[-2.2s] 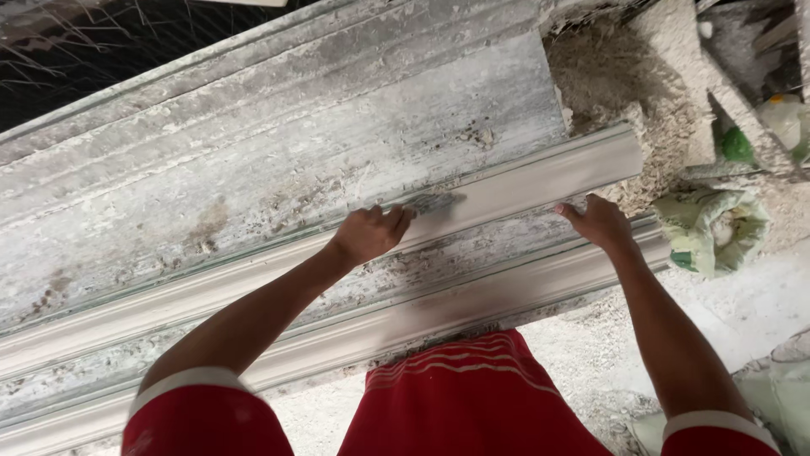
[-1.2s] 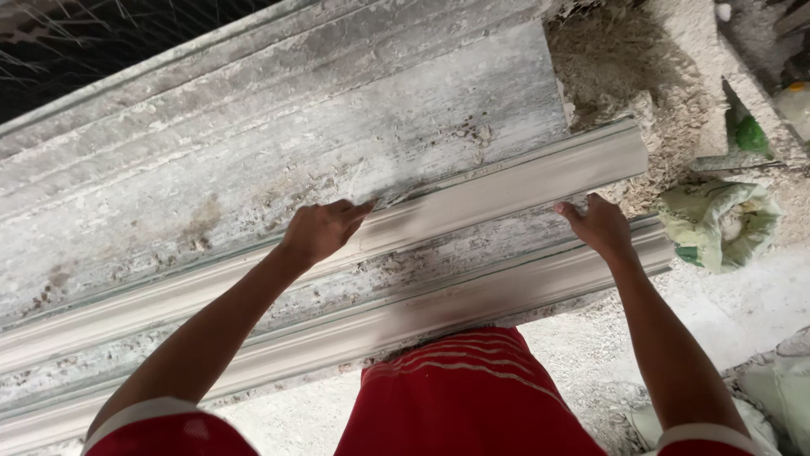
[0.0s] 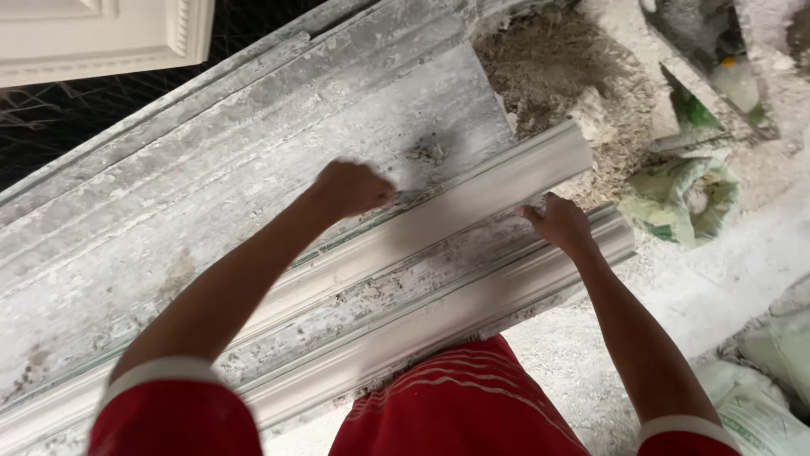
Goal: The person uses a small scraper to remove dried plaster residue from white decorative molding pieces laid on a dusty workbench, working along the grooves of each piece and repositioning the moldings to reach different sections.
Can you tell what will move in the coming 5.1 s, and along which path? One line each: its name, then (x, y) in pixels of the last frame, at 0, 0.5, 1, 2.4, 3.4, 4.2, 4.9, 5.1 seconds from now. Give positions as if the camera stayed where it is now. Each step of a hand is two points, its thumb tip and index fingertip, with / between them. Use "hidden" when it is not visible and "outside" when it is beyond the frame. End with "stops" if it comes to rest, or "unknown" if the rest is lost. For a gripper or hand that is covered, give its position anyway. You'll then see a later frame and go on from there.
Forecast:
small metal scraper: (395, 195) (380, 209) (399, 218) (411, 211) (354, 225) (442, 180) (433, 190) (406, 202)
left hand: (395, 203)/(386, 206) (371, 219)/(377, 210) (367, 237)/(375, 224) (411, 218)/(419, 205) (358, 233)/(357, 219) (425, 199)/(434, 182) (416, 205)/(425, 190) (397, 210)/(407, 194)

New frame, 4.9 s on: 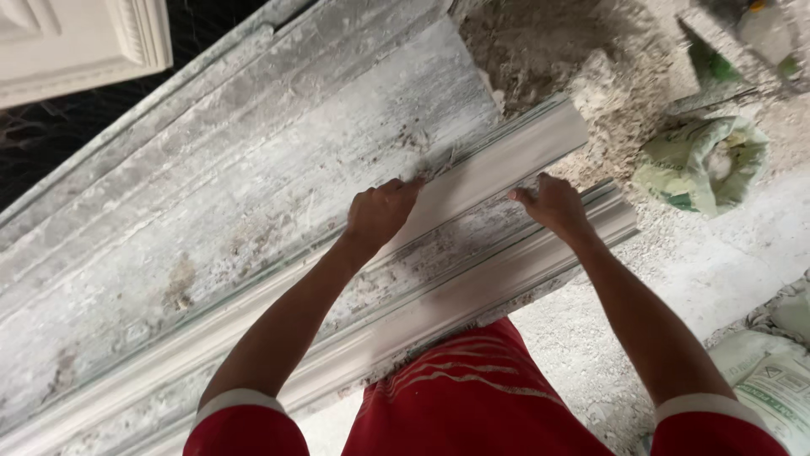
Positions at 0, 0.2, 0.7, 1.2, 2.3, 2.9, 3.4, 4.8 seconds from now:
small metal scraper: (424, 177) (396, 192) (560, 92) (568, 82) (469, 80) (450, 73) hidden (312, 230)
left hand: (407, 194)/(416, 178) (387, 201)/(396, 184) (551, 96)/(556, 84) (548, 91)/(556, 82) (470, 85)/(477, 84) (421, 110)/(444, 83) (499, 88)/(491, 92) (307, 242)/(303, 230)
right hand: (509, 194)/(542, 200) (508, 195)/(540, 201) (506, 189)/(532, 191) (506, 189)/(528, 187) (503, 191)/(528, 192) (502, 195)/(530, 203) (505, 193)/(534, 197) (516, 177)/(557, 180)

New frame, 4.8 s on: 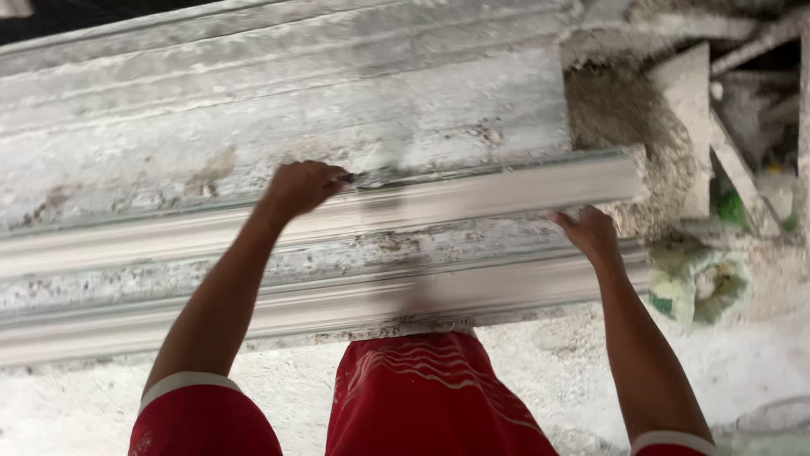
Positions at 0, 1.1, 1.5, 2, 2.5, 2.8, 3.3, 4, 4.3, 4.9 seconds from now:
small metal scraper: (356, 179) (100, 442) outside outside outside outside outside outside outside outside
left hand: (348, 186)/(347, 175) (101, 444)/(119, 442) outside/(25, 397) outside outside outside outside outside outside outside
right hand: (546, 213)/(579, 230) (151, 375)/(170, 366) (29, 412)/(6, 386) outside outside outside outside outside outside outside

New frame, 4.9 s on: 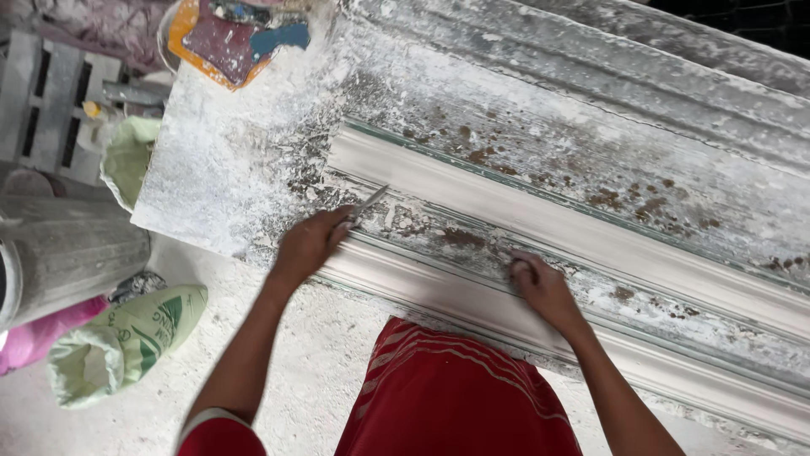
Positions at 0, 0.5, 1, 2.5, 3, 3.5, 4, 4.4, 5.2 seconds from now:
small metal scraper: (358, 209) (306, 169) (362, 191) (404, 205) (458, 208) (530, 234) (473, 209) (659, 279) (530, 243)
left hand: (349, 227)/(353, 209) (287, 174)/(295, 163) (346, 199)/(361, 188) (399, 211)/(416, 198) (441, 211)/(451, 212) (508, 233)/(514, 233) (462, 208)/(471, 205) (640, 283)/(658, 279) (498, 239)/(519, 231)
right hand: (518, 272)/(515, 258) (538, 275)/(579, 263) (533, 271)/(592, 269) (532, 270)/(580, 268) (536, 259)/(565, 272) (554, 258)/(584, 260) (542, 277)/(561, 264) (614, 310)/(625, 300) (644, 295)/(692, 298)

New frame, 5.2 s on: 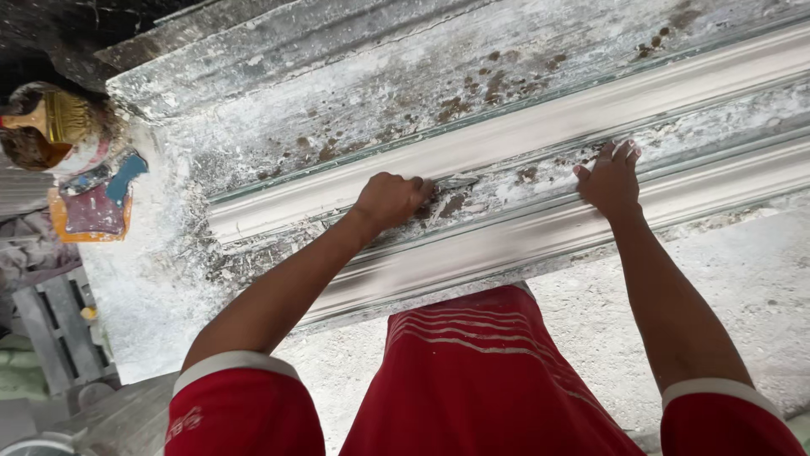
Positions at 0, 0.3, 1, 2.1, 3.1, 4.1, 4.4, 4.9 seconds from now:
small metal scraper: (438, 186) (346, 221) (547, 168) (607, 128) (530, 159) (702, 99) (678, 102) (701, 97)
left hand: (410, 202)/(422, 183) (331, 238)/(337, 223) (532, 187)/(544, 177) (594, 143)/(594, 131) (516, 174)/(521, 154) (678, 113)/(695, 91) (674, 112)/(677, 97) (699, 105)/(697, 97)
right hand: (568, 158)/(615, 129) (570, 159)/(617, 129) (598, 161)/(616, 139) (692, 135)/(742, 105) (696, 126)/(758, 93) outside outside outside

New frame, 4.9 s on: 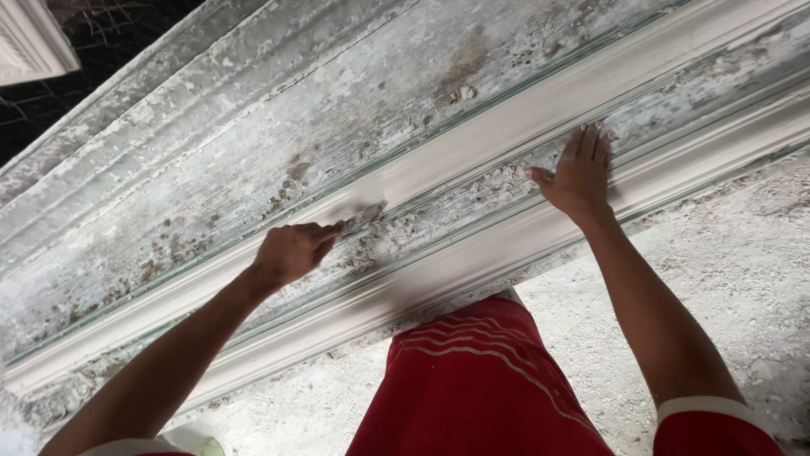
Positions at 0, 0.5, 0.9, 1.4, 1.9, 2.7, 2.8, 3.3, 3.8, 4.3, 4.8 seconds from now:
small metal scraper: (349, 224) (407, 196) (541, 135) (475, 158) (547, 128) (497, 166) (462, 187) (533, 144) (510, 158) (626, 104) (695, 75)
left hand: (340, 237)/(350, 222) (391, 209)/(403, 191) (521, 144)/(537, 126) (464, 174)/(465, 161) (514, 145)/(532, 126) (462, 189)/(485, 165) (431, 205)/(456, 182) (507, 155)/(528, 141) (498, 176)/(507, 160) (606, 126)/(608, 112) (670, 109)/(690, 84)
right hand: (527, 168)/(583, 121) (522, 166)/(584, 116) (525, 166)/(584, 118) (518, 169)/(575, 123) (678, 100)/(728, 54) (680, 92)/(757, 25) (681, 90)/(759, 22) (691, 82)/(770, 7) (686, 81)/(771, 6) (684, 78)/(757, 16) outside

